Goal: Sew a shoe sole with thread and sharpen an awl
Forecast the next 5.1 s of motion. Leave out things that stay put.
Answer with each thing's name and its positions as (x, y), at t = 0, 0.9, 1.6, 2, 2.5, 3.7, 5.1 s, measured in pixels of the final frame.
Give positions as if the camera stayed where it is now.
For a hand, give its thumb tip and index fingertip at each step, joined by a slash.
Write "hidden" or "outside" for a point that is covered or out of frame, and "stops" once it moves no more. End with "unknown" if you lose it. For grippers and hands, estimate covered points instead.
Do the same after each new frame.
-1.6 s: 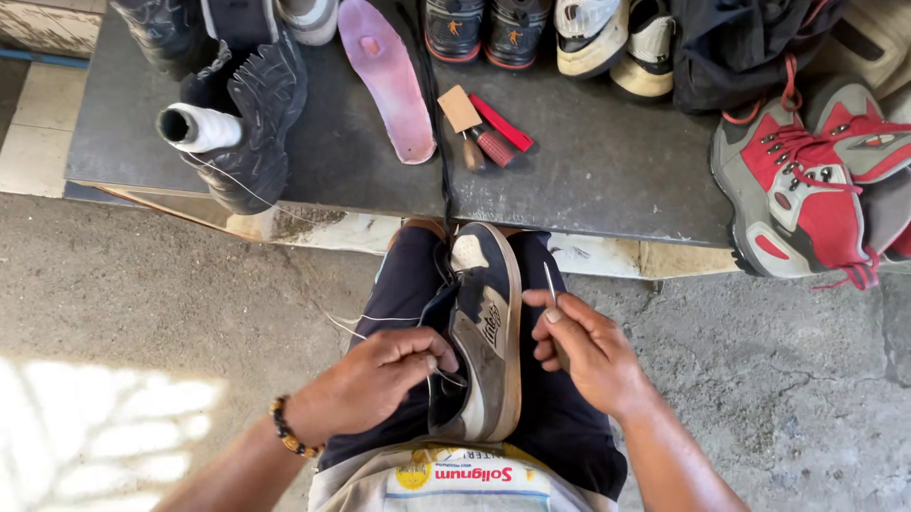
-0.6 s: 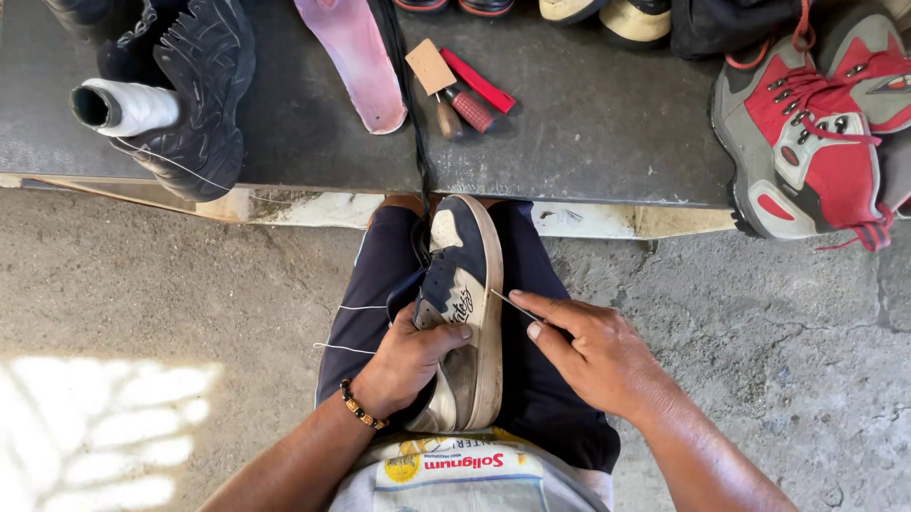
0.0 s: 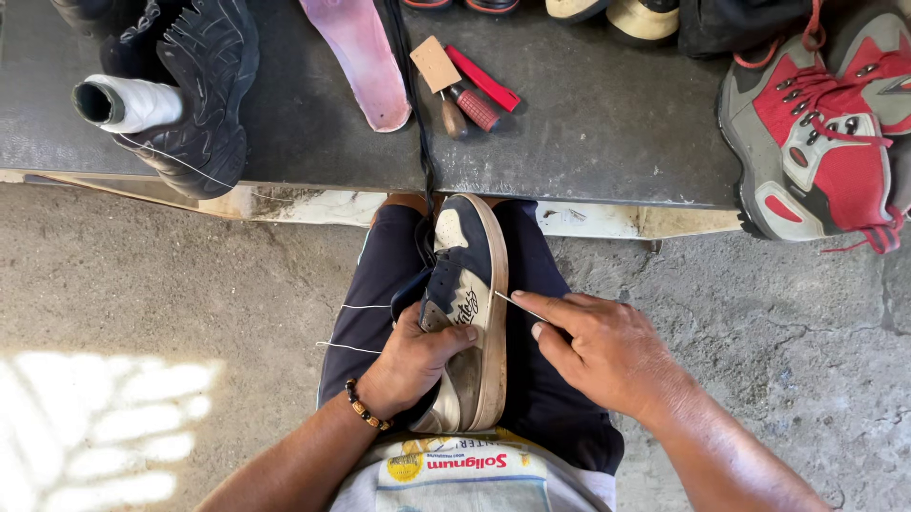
navy and white sneaker: (464, 313) (470, 314) (468, 309) (468, 279) (468, 279) (465, 313) (463, 313)
wooden-handled stitching awl: (537, 316) (526, 293) (526, 292) (558, 283) (558, 283) (533, 296) (529, 293)
white sewing thread: (359, 307) (359, 307) (359, 307) (359, 307) (462, 306) (400, 292) (563, 181)
left hand: (481, 326)/(480, 317) (476, 330)/(461, 334) (474, 333)/(476, 319) (482, 355)/(478, 378) (387, 351)/(394, 336) (457, 322)/(472, 310) (437, 364)/(458, 339)
right hand: (542, 324)/(514, 296) (531, 305)/(503, 295) (520, 301)/(497, 291) (499, 378)/(443, 303) (547, 286)/(543, 284) (502, 297)/(529, 302) (501, 304)/(493, 261)

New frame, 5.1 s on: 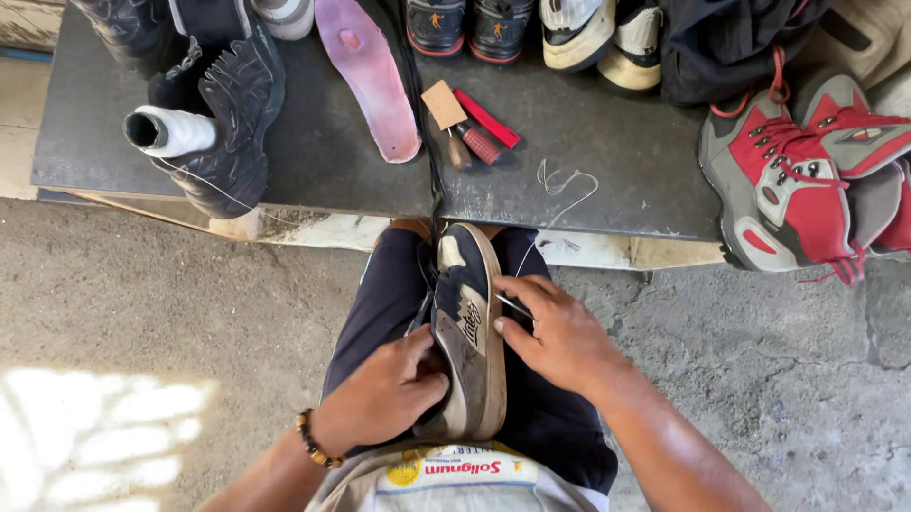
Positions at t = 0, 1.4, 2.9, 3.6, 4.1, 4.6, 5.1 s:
navy and white sneaker: (464, 331) (426, 282) (432, 215) (457, 214) (414, 255) (414, 275) (461, 317)
wooden-handled stitching awl: (527, 313) (523, 296) (510, 263) (595, 212) (650, 268) (607, 291) (613, 267)
white sewing thread: (558, 210) (519, 224) (522, 246) (511, 252) (560, 198) (513, 268) (531, 287)
left hand: (441, 377)/(460, 354) (419, 348)/(432, 320) (432, 283)/(446, 261) (440, 277)/(452, 274) (382, 335)/(363, 335) (414, 342)/(380, 361) (475, 368)/(460, 364)
right hand: (501, 323)/(493, 283) (519, 304)/(517, 312) (478, 264)/(469, 277) (555, 218)/(548, 225) (620, 270)/(625, 242) (574, 275)/(572, 290) (586, 268)/(586, 288)

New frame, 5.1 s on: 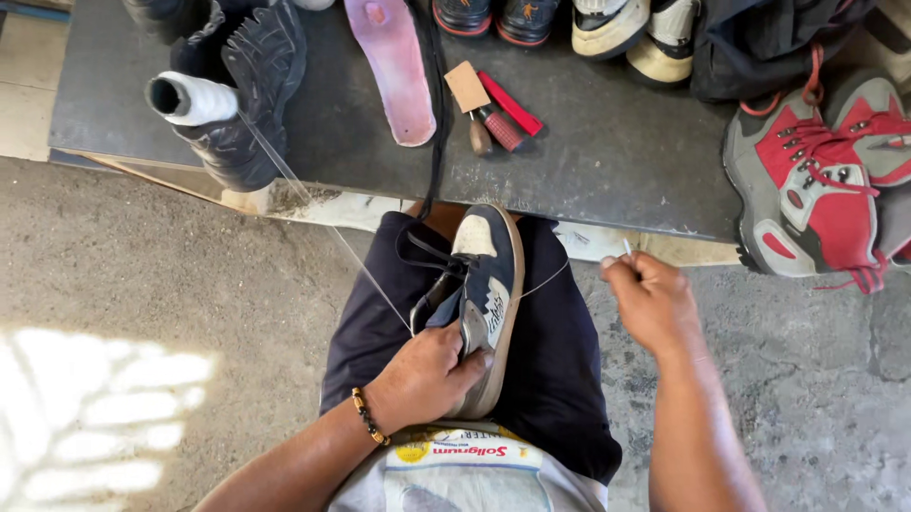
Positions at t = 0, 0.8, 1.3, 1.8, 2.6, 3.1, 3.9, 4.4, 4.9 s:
wooden-handled stitching awl: (633, 265) (579, 277) (578, 271) (578, 279) (578, 276) (578, 279) (578, 277) (577, 277) (562, 264)
white sewing thread: (547, 280) (381, 240) (391, 281) (328, 268) (371, 246) (371, 248) (372, 246) (346, 246) (286, 250)
white thread spool: (192, 98) (189, 103) (187, 103) (187, 103) (187, 103) (187, 103) (187, 103) (182, 78) (217, 107)
left hand: (487, 357)/(473, 351) (200, 95)/(187, 98) unknown
right hand: (605, 264)/(603, 284) (555, 281)/(557, 295) (556, 277)/(559, 293) (553, 278)/(562, 299) (554, 281)/(569, 303) (555, 280)/(570, 304) (555, 281)/(567, 303) (554, 277)/(568, 300) (539, 270)/(556, 297)

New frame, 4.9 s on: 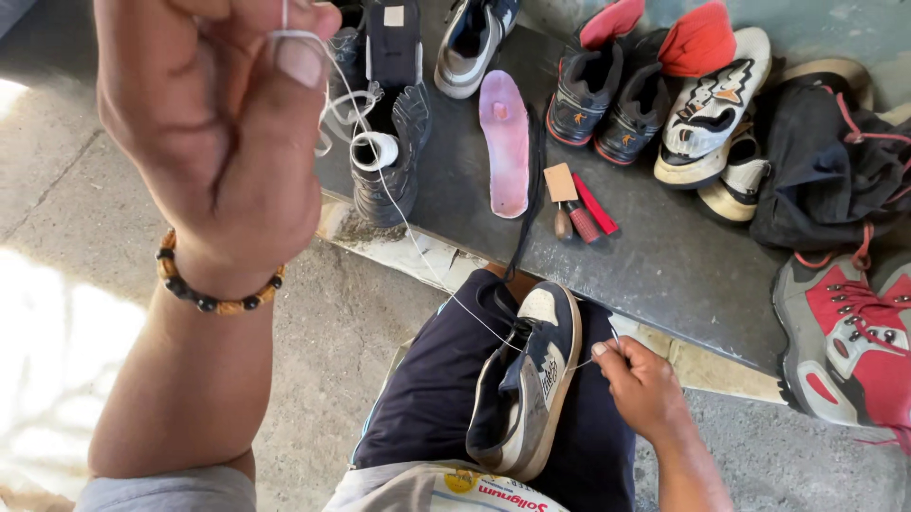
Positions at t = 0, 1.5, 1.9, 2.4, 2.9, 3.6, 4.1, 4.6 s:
wooden-handled stitching awl: (621, 348) (590, 378) (590, 380) (591, 375) (594, 371) (617, 379) (599, 379) (659, 266)
white sewing thread: (434, 273) (440, 289) (415, 351) (429, 290) (423, 340) (432, 357) (428, 351) (591, 336)
left hand: (296, 25)/(268, 4) (502, 358)/(507, 352) (499, 411)/(508, 410) (509, 331)/(528, 313) (517, 413)/(501, 395) (541, 402)/(537, 394) (538, 391)/(539, 383) (508, 422)/(519, 407)
right hand: (598, 348)/(609, 377) (581, 380)/(581, 348) (580, 379)/(585, 379) (579, 371)/(580, 369) (580, 370)/(580, 367) (613, 392)/(604, 370) (587, 384)/(586, 361) (635, 268)/(630, 271)

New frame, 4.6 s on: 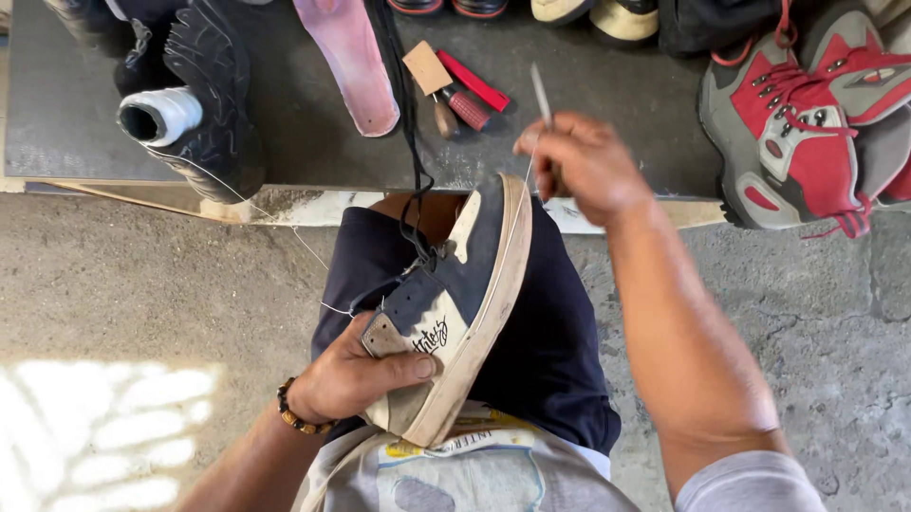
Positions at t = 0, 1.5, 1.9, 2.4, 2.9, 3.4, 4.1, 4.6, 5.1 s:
navy and white sneaker: (448, 313) (435, 170) (427, 263) (399, 183) (396, 256) (452, 304) (455, 306) (455, 308) (465, 257)
wooden-handled stitching awl: (548, 131) (523, 180) (604, 82) (562, 163) (610, 143) (541, 270) (516, 300) (513, 299) (604, 196)
white sewing thread: (510, 235) (474, 258) (514, 172) (513, 258) (516, 251) (536, 209) stops
left hand: (428, 365)/(439, 344) (449, 211)/(446, 183) (410, 308)/(427, 236) (390, 252)/(393, 225) (376, 299)/(390, 258) (465, 316)/(462, 303) (470, 326)/(468, 312) (471, 328)/(468, 311) (475, 215)/(477, 170)
right hand: (523, 143)/(519, 149) (505, 198)/(501, 224) (577, 63)/(580, 90) (551, 175)/(531, 136) (572, 145)/(577, 157) (544, 275)/(529, 268) (505, 302)/(483, 268) (504, 303)/(480, 268) (597, 216)/(580, 202)

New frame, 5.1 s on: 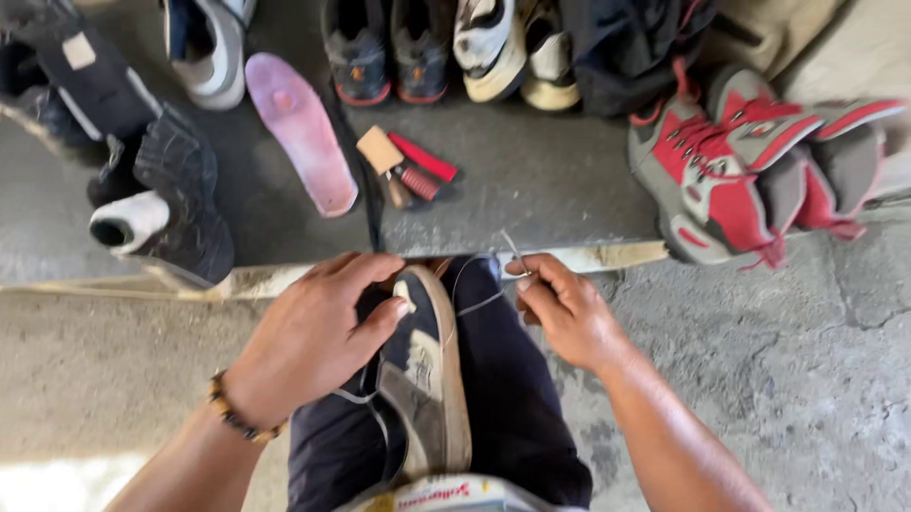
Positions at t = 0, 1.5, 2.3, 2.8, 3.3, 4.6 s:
wooden-handled stitching awl: (525, 270) (671, 26) (623, 79) (621, 69) (621, 59) (647, 63)
black drawstring bag: (633, 50) (611, 28) (595, 38) (596, 39) (594, 41) (588, 36)
left hand: (401, 309)/(402, 268) (593, 47)/(611, 13) (568, 88)/(551, 82) (570, 56)/(565, 51) (575, 43)/(570, 45) (576, 13)/outside
right hand: (521, 289)/(507, 277) (644, 33)/(653, 26) (628, 110)/(640, 49) (611, 98)/(630, 45) (611, 94)/(629, 35) (621, 75)/(647, 28)

